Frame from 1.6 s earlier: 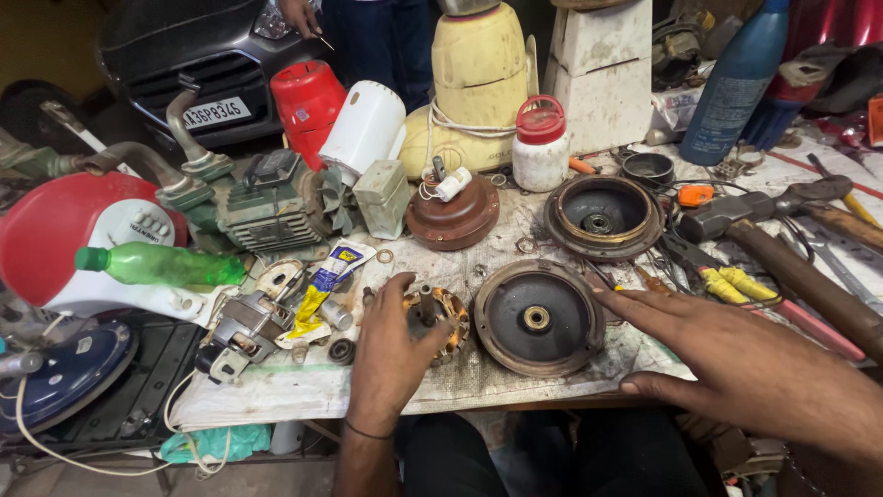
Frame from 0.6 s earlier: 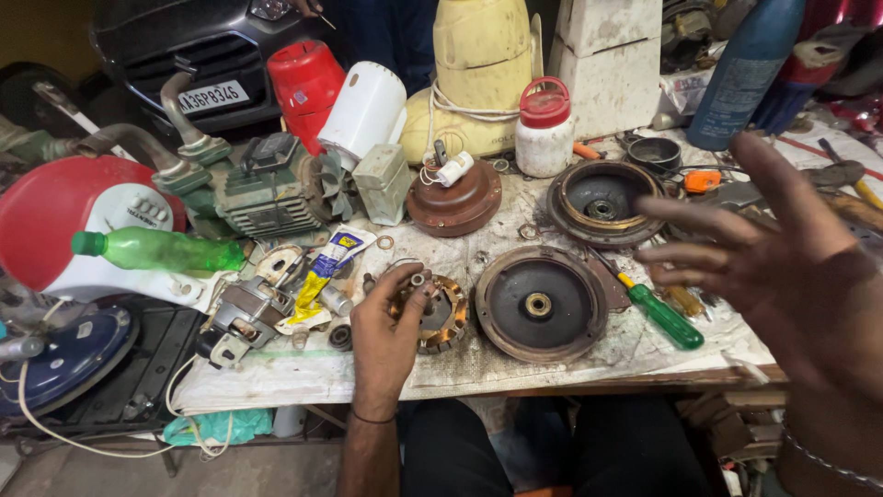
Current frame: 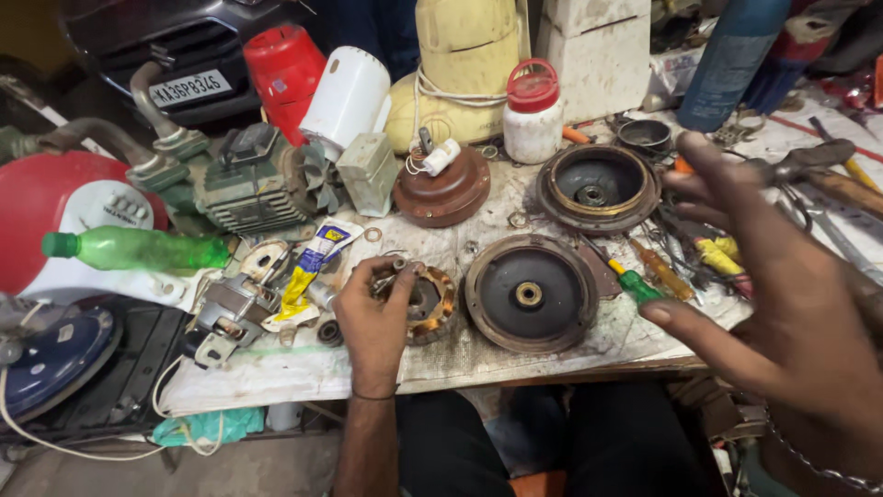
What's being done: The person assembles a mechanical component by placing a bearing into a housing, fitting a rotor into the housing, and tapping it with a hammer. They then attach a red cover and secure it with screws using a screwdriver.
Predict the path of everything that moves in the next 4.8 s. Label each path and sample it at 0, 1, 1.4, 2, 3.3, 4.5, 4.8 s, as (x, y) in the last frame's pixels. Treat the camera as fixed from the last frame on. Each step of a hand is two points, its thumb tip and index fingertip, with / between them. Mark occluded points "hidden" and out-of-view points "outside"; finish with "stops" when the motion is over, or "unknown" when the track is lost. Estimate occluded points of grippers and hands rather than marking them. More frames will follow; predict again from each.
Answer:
green-handled screwdriver: (637, 286) hidden hidden hidden (711, 270) (746, 247) (749, 241)
left hand: (413, 270)/(397, 263) (469, 336)/(408, 277) (468, 335)/(403, 277) (454, 336)/(397, 271) (457, 335)/(389, 269) (457, 317)/(390, 252) (457, 321)/(390, 255)
right hand: (642, 294)/(693, 127) (601, 334)/(578, 246) (599, 338)/(577, 246) (608, 334)/(584, 247) (724, 296)/(740, 259) (745, 267)/(773, 228) (752, 266)/(784, 222)

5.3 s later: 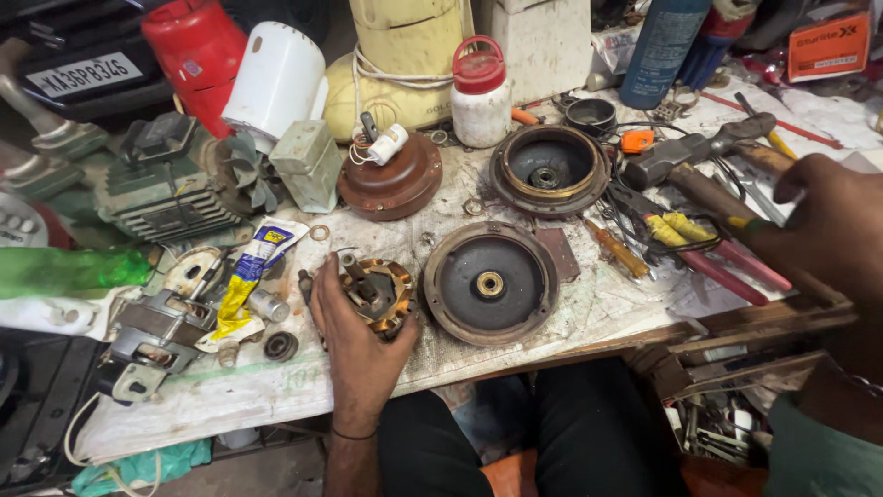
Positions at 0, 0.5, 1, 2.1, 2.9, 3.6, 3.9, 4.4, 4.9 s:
green-handled screwdriver: (757, 228) (746, 212) (736, 227) stops
large sledgehammer: (717, 200) (717, 200) (717, 200) (745, 185) stops
right hand: (747, 241)/(791, 201) (732, 231)/(774, 200) (720, 216)/(764, 204) (748, 196)/(783, 158) (540, 350)/(530, 329) (535, 345)/(523, 328) (538, 351)/(524, 328) (557, 339)/(520, 330) (562, 335)/(522, 326)

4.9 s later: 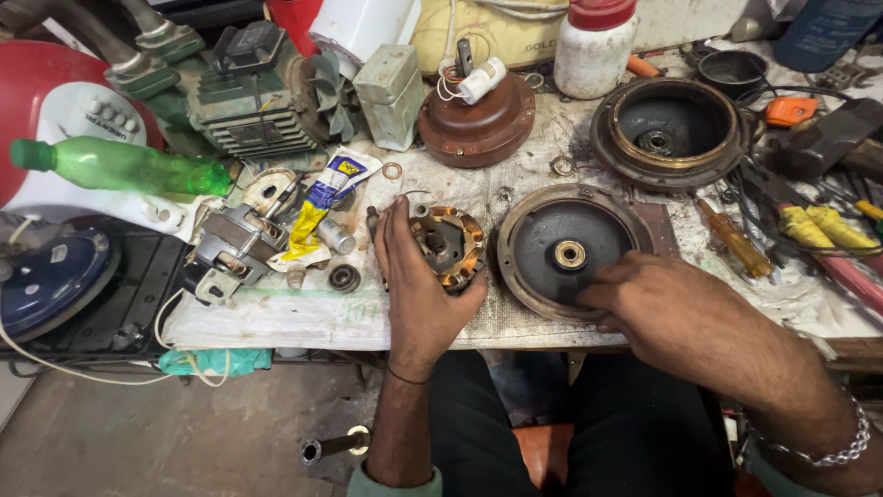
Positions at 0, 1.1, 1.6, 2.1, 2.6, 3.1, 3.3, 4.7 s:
copper-wound motor core with shaft: (446, 248) (451, 245) (460, 247) (486, 264) (483, 264) (484, 256) (483, 256) (495, 250)
shallow round motor cover: (570, 254) (567, 254) (579, 229) (435, 171) (385, 191) stops
deep round motor housing: (669, 133) (669, 133) (669, 133) (669, 133) (669, 133) (667, 132) (657, 132) (634, 137)
left hand: (481, 272)/(402, 201) (487, 269)/(405, 204) (501, 268)/(417, 219) (519, 295)/(453, 235) (518, 293)/(446, 230) (516, 294)/(442, 219) (517, 295)/(442, 218) (517, 290)/(463, 201)
right hand: (627, 320)/(584, 302) (620, 317)/(591, 283) (644, 272)/(620, 244) (469, 182)/(465, 153) (417, 212)/(391, 158) (657, 112)/(702, 78) (651, 164)/(672, 152) (620, 128)/(658, 47)

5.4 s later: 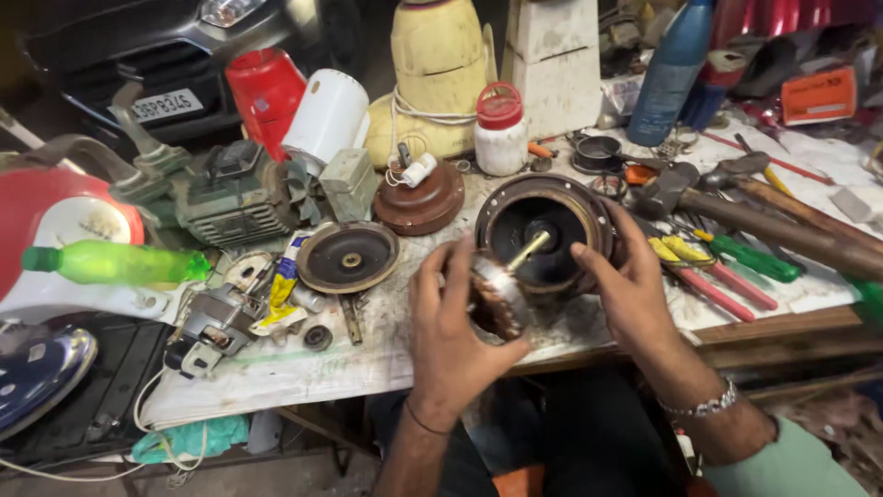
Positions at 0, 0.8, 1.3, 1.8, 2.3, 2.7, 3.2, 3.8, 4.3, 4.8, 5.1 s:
copper-wound motor core with shaft: (497, 295) (507, 293) (513, 289) (516, 285) (523, 299) (528, 309) (528, 307) (529, 302) (529, 297) (518, 285) (524, 287)
deep round motor housing: (544, 239) (539, 249) (520, 270) (518, 281) (515, 279) (518, 288) (517, 285) (518, 281) (516, 279) (502, 269) (508, 271)
left hand: (520, 341)/(463, 237) (532, 338)/(502, 237) (534, 337)/(498, 233) (500, 300)/(478, 265) (514, 326)/(480, 273) (519, 337)/(479, 280) (517, 336)/(481, 281) (522, 334)/(469, 276) (518, 326)/(467, 276) (494, 309)/(458, 270) (499, 316)/(461, 273)
right hand: (577, 250)/(598, 202) (563, 288)/(595, 233) (573, 292)/(578, 249) (586, 278)/(574, 248) (558, 301)/(562, 237) (561, 308)/(567, 244) (559, 305)/(565, 241) (561, 303)/(565, 238) (566, 295)/(567, 238) (559, 298)/(562, 240) (556, 302)/(565, 241)

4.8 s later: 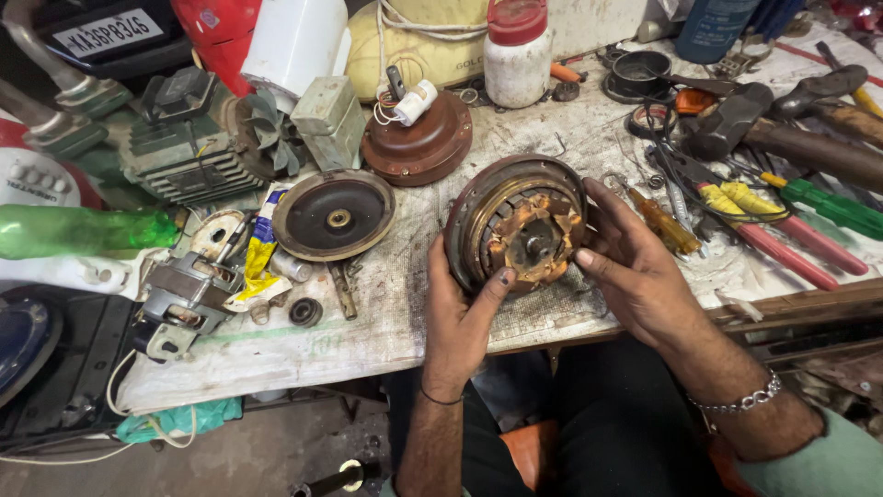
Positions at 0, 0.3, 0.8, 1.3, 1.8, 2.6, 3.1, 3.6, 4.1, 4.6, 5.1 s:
ball-peen hammer with wooden handle: (851, 120) (851, 120) (851, 120) (868, 133) outside (626, 308) (628, 301) (642, 329) (690, 347) (833, 448) (714, 362)
left hand: (506, 271)/(464, 225) (512, 280)/(467, 229) (498, 274)/(457, 236) (499, 274)/(452, 238) (508, 268)/(457, 233) (517, 257)/(466, 212) (514, 255)/(468, 214) (514, 263)/(462, 220) (515, 264)/(462, 222) stops
right hand: (581, 257)/(585, 187) (577, 261)/(589, 188) (568, 263)/(586, 191) (837, 125)/outside (839, 83)/outside (618, 342)/(616, 338) (638, 349)/(644, 333) (635, 361)/(634, 331) (663, 375)/(665, 341) (756, 424)/(710, 393) (686, 397)/(692, 357)

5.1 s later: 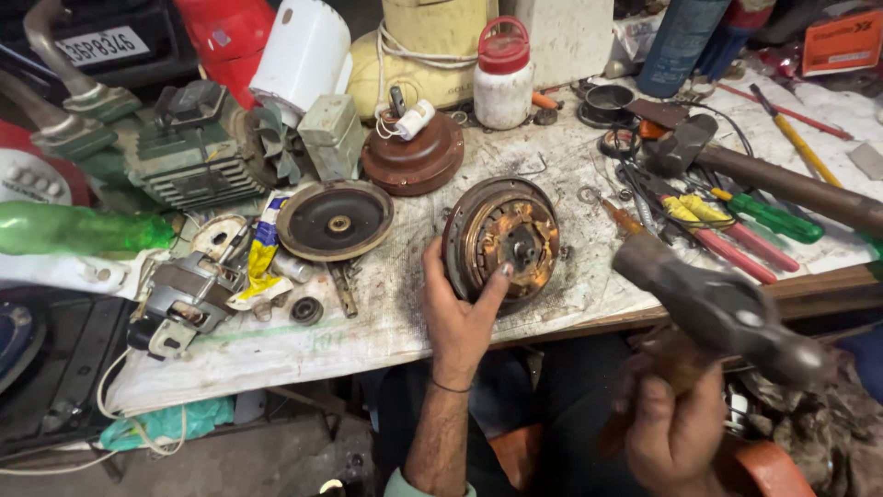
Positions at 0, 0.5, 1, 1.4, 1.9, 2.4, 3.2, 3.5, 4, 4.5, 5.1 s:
ball-peen hammer with wooden handle: (683, 356) (780, 414) (660, 332) (791, 429) (639, 310) (588, 306) (785, 401) (740, 364) (806, 418) (622, 321) (591, 301)
right hand: (660, 389)/(664, 353) (672, 383)/(658, 357) (605, 364)/(604, 356) (667, 389)/(657, 355) (605, 356)/(609, 327) (592, 358)/(594, 354) (670, 373)/(647, 365) (648, 384)/(649, 352) (723, 404)/(704, 365) (599, 355)/(598, 339) (588, 340)/(587, 333)

